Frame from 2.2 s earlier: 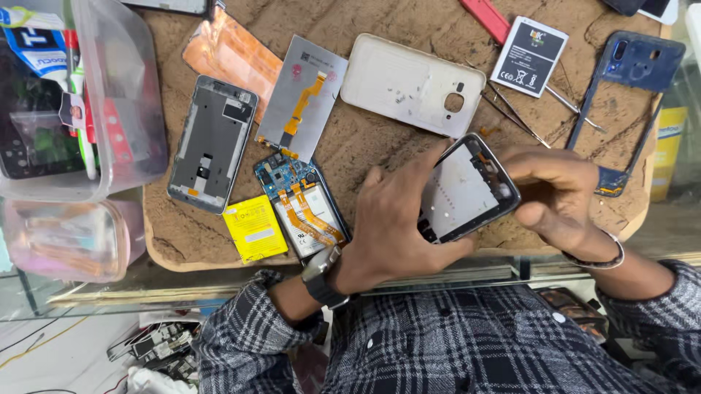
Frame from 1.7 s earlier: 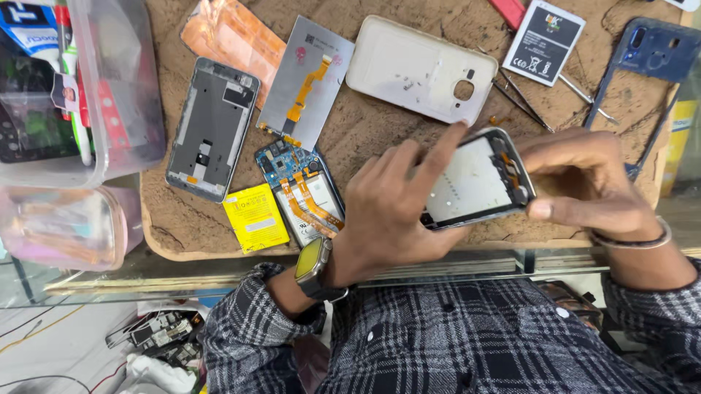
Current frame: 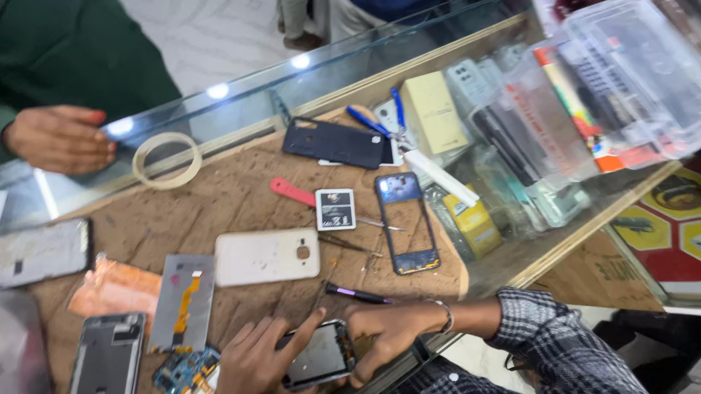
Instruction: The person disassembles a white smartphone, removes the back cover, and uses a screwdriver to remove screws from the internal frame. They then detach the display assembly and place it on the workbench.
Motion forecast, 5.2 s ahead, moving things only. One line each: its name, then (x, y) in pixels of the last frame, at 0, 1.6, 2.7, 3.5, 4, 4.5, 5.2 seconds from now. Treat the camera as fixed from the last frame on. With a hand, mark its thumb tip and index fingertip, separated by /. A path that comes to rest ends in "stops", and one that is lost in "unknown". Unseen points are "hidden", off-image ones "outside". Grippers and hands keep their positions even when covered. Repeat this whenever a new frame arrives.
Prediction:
white smartphone frame: (313, 353) (293, 315) (309, 345) (341, 373) (340, 376) (341, 380) (333, 376)
left hand: (324, 369)/(318, 309) (265, 314)/(286, 294) (315, 352)/(319, 296) (307, 387)/(326, 329) (309, 386)/(319, 333) outside/(318, 340) outside/(319, 337)
right hand: (359, 387)/(357, 376) (340, 350)/(344, 338) (351, 317)/(337, 325) (405, 347)/(371, 356) (406, 350)/(377, 361) (406, 359)/(376, 370) (397, 375)/(361, 370)

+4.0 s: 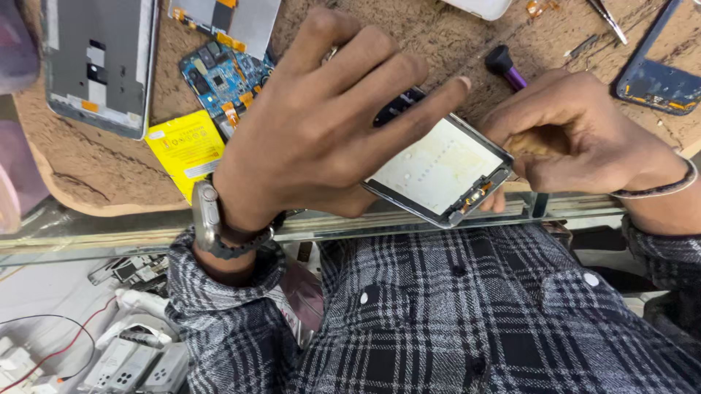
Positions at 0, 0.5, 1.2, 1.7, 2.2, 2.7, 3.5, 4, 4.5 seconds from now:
white smartphone frame: (425, 159) (428, 167) (423, 161) (427, 172) (420, 168) (438, 209) (436, 233) stops
left hand: (375, 153)/(443, 81) (355, 175)/(437, 93) (353, 173)/(440, 89) (372, 187)/(447, 108) (359, 189)/(447, 108) (377, 198)/(466, 157) (400, 210)/(466, 179) (418, 202)/(478, 176) (435, 195)/(486, 177)
right hand: (535, 166)/(481, 159) (539, 183)/(484, 176) (529, 209)/(471, 173) (505, 236)/(467, 201) (494, 231)/(465, 203) (526, 269)/(490, 253) (508, 288)/(462, 273) (504, 292)/(501, 274) (502, 294)/(517, 278)

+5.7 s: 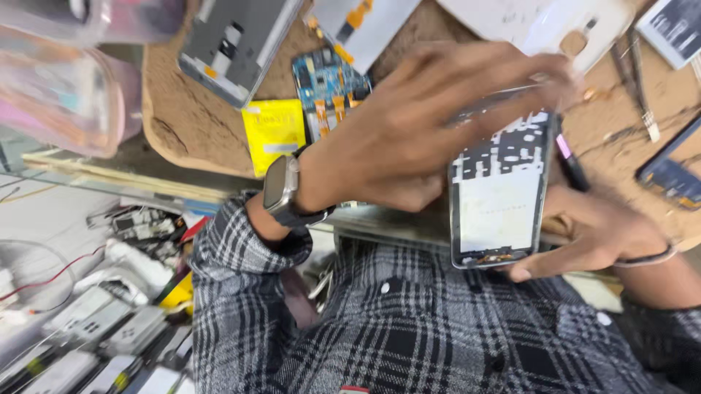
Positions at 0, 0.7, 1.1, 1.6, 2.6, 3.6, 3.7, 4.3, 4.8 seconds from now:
white smartphone frame: (501, 181) (533, 146) (529, 152) (523, 157) (499, 69) (454, 63) (454, 62) (469, 65) (553, 108)
black tweezers: (635, 82) (635, 82) (635, 82) (635, 82) outside (636, 164) (635, 164) (640, 171) (574, 196)
left hand: (446, 140)/(534, 99) (485, 130)/(505, 89) (488, 141)/(500, 106) (504, 161)/(518, 127) (497, 123)/(527, 84) (475, 85)/(483, 72) (473, 86)/(483, 72) (487, 98)/(498, 83) (550, 133)/(541, 150)
right hand: (517, 277)/(485, 244) (499, 229)/(480, 215) (500, 233)/(479, 217) (503, 243)/(484, 229) outside (645, 181)/(653, 181) (637, 172)/(644, 172) (562, 168)/(569, 147) (515, 221)/(566, 210)

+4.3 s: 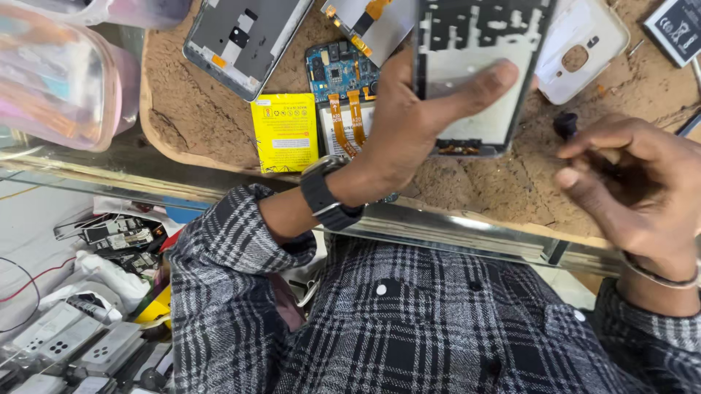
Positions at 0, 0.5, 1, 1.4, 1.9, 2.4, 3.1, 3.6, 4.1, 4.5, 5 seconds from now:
white smartphone frame: (478, 60) (547, 108) (558, 128) (552, 134) (558, 136) (538, 132) (500, 94) (516, 106) (517, 110) (505, 109) (512, 112)
black tweezers: (619, 170) (558, 192) (552, 195) (553, 198) (551, 205) (557, 194) (572, 176) (548, 210) (552, 215) (521, 213) (520, 226)
left hand: (497, 91)/(501, 80) (556, 127)/(539, 147) (566, 145)/(547, 149) (564, 155)/(550, 147) (564, 154)/(527, 168) (542, 126)/(534, 150) (488, 72)/(503, 87) (493, 79)/(513, 108) (490, 81)/(507, 112) (491, 78)/(510, 104) (503, 84)/(525, 97)
right hand: (551, 166)/(558, 146) (505, 217)/(553, 207) (501, 224)/(504, 178) (493, 224)/(499, 190) (495, 233)/(501, 203) (501, 239)/(502, 189) (569, 191)/(571, 172) (499, 201)/(543, 208) (504, 195)/(512, 179) (503, 193)/(505, 169) (506, 183)/(510, 166)

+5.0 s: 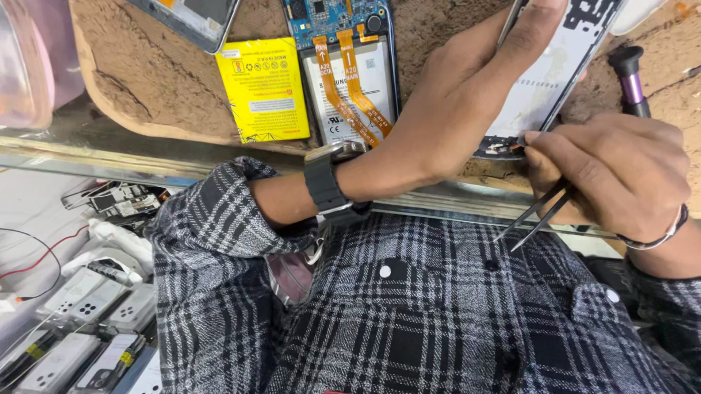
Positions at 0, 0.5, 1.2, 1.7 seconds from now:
white smartphone frame: (544, 60) (545, 63) (575, 44) (606, 40)
black tweezers: (544, 208) (541, 213) (521, 231) (527, 225)
left hand: (537, 23)/(563, 38) (539, 30)/(565, 42) (504, 17)/(575, 69) (530, 61)/(624, 38)
right hand: (529, 150)/(536, 130) (519, 170)/(529, 145) (529, 219)/(508, 161) (523, 203)/(522, 159)

